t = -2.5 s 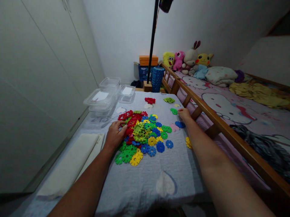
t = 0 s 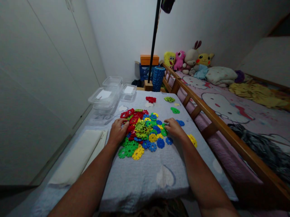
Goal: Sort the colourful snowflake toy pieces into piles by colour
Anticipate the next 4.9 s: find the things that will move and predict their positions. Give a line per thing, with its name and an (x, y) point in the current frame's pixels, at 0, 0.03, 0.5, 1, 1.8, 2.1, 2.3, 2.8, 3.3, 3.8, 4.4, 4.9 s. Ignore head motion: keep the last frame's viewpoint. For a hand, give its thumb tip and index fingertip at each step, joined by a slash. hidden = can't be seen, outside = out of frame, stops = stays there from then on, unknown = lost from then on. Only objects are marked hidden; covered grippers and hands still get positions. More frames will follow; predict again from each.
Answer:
green snowflake piece: (164, 126) (164, 126) (170, 120) (178, 112) hidden hidden hidden hidden hidden hidden hidden hidden
green snowflake piece: (164, 133) (164, 133) (164, 133) (164, 133) (164, 132) (164, 132) (168, 125) (175, 111) hidden hidden hidden hidden
blue snowflake piece: (159, 122) (159, 122) (159, 122) (159, 122) (159, 122) (159, 122) (159, 122) (159, 122) (159, 122) (159, 122) (184, 120) (182, 123)
right hand: (166, 127)/(163, 124) (166, 127)/(163, 125) (172, 120)/(172, 119) (180, 114)/(181, 113) (165, 132)/(163, 129) (168, 134)/(166, 131) (172, 124)/(171, 123) (177, 112)/(179, 111) (168, 117)/(168, 117) (160, 123)/(159, 121) (186, 119)/(186, 119) (183, 121)/(182, 121)

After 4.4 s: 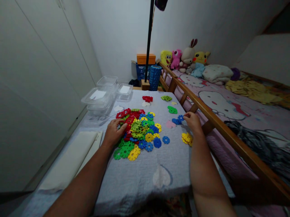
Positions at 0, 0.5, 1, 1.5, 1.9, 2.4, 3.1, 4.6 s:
yellow snowflake piece: (158, 126) (158, 126) (158, 125) (162, 125) (179, 130) (179, 137) hidden (180, 138)
blue snowflake piece: (166, 140) (166, 140) (166, 140) (166, 140) (166, 140) (166, 140) (166, 139) (175, 122)
right hand: (183, 117)/(183, 117) (180, 120)/(179, 120) (160, 128)/(155, 125) (164, 124)/(163, 123) (180, 128)/(179, 128) (181, 136)/(179, 136) (169, 138)/(167, 135) (176, 121)/(173, 121)

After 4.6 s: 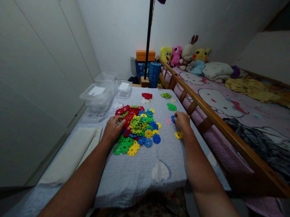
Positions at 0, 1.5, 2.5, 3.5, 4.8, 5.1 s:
yellow snowflake piece: (158, 125) (179, 134) hidden hidden hidden hidden
dark blue snowflake piece: (156, 139) (156, 139) (156, 138) (179, 117) (179, 120) (179, 120)
right hand: (175, 118)/(173, 117) (181, 133)/(178, 132) (158, 139)/(157, 134) (180, 116)/(179, 115) (157, 139)/(157, 135) (158, 138)/(158, 135)

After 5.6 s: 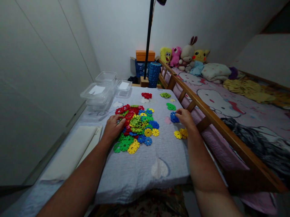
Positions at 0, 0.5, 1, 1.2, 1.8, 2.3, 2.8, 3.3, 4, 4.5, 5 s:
dark blue snowflake piece: (154, 124) (154, 124) (154, 124) (154, 123) (177, 115) (180, 119) (179, 120) hidden hidden hidden hidden
blue snowflake piece: hidden hidden hidden hidden (156, 124) (156, 124) (156, 124) (157, 125) (173, 118) stops
right hand: (176, 115)/(175, 114) (176, 118)/(174, 117) (158, 126)/(156, 123) (157, 128)/(156, 125) (179, 114)/(178, 113) (184, 119)/(182, 118) (161, 122)/(158, 119) (160, 124)/(159, 123) (177, 118)/(176, 118) (177, 119)/(175, 118) (155, 124)/(153, 121)

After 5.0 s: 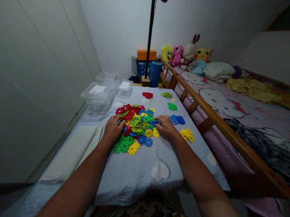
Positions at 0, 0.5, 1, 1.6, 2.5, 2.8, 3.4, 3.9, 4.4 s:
blue snowflake piece: (154, 123) (159, 120) (177, 117) (174, 122) hidden hidden hidden hidden hidden
blue snowflake piece: hidden (155, 124) (155, 124) (155, 124) (157, 123) (168, 118) (177, 119) (177, 121) hidden
left hand: (124, 121)/(125, 120) (125, 120)/(124, 120) (124, 123)/(125, 119) (124, 122)/(123, 119) (130, 123)/(127, 118) (130, 123)/(126, 118) (127, 121)/(126, 119) (127, 121)/(127, 119) (131, 124)/(127, 118)
right hand: (156, 125)/(154, 121) (162, 120)/(161, 119) (181, 117)/(179, 115) (178, 118)/(176, 117) (157, 124)/(157, 123) (170, 117)/(169, 117) (181, 119)/(178, 118) (181, 120)/(179, 119) (175, 123)/(176, 123)

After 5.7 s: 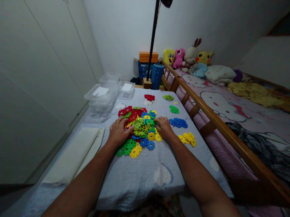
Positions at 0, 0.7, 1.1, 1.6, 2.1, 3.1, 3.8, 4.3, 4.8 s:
green snowflake piece: (152, 122) (153, 122) (155, 121) (173, 108) (171, 108) hidden (173, 109) stops
blue snowflake piece: hidden hidden hidden (150, 121) (150, 121) (162, 113) (183, 122) hidden hidden
left hand: (132, 126)/(129, 121) (133, 125)/(129, 120) (132, 124)/(129, 120) (132, 124)/(129, 120) (129, 121)/(127, 119) (128, 121)/(126, 120) (131, 121)/(128, 118) (124, 114)/(123, 114) (125, 116)/(124, 115)
right hand: (155, 126)/(153, 122) (156, 126)/(152, 123) (160, 123)/(157, 124) (174, 108)/(175, 107) (175, 108)/(173, 107) (163, 114)/(165, 113) (183, 121)/(183, 121) (169, 119)/(167, 119) (158, 124)/(155, 119)

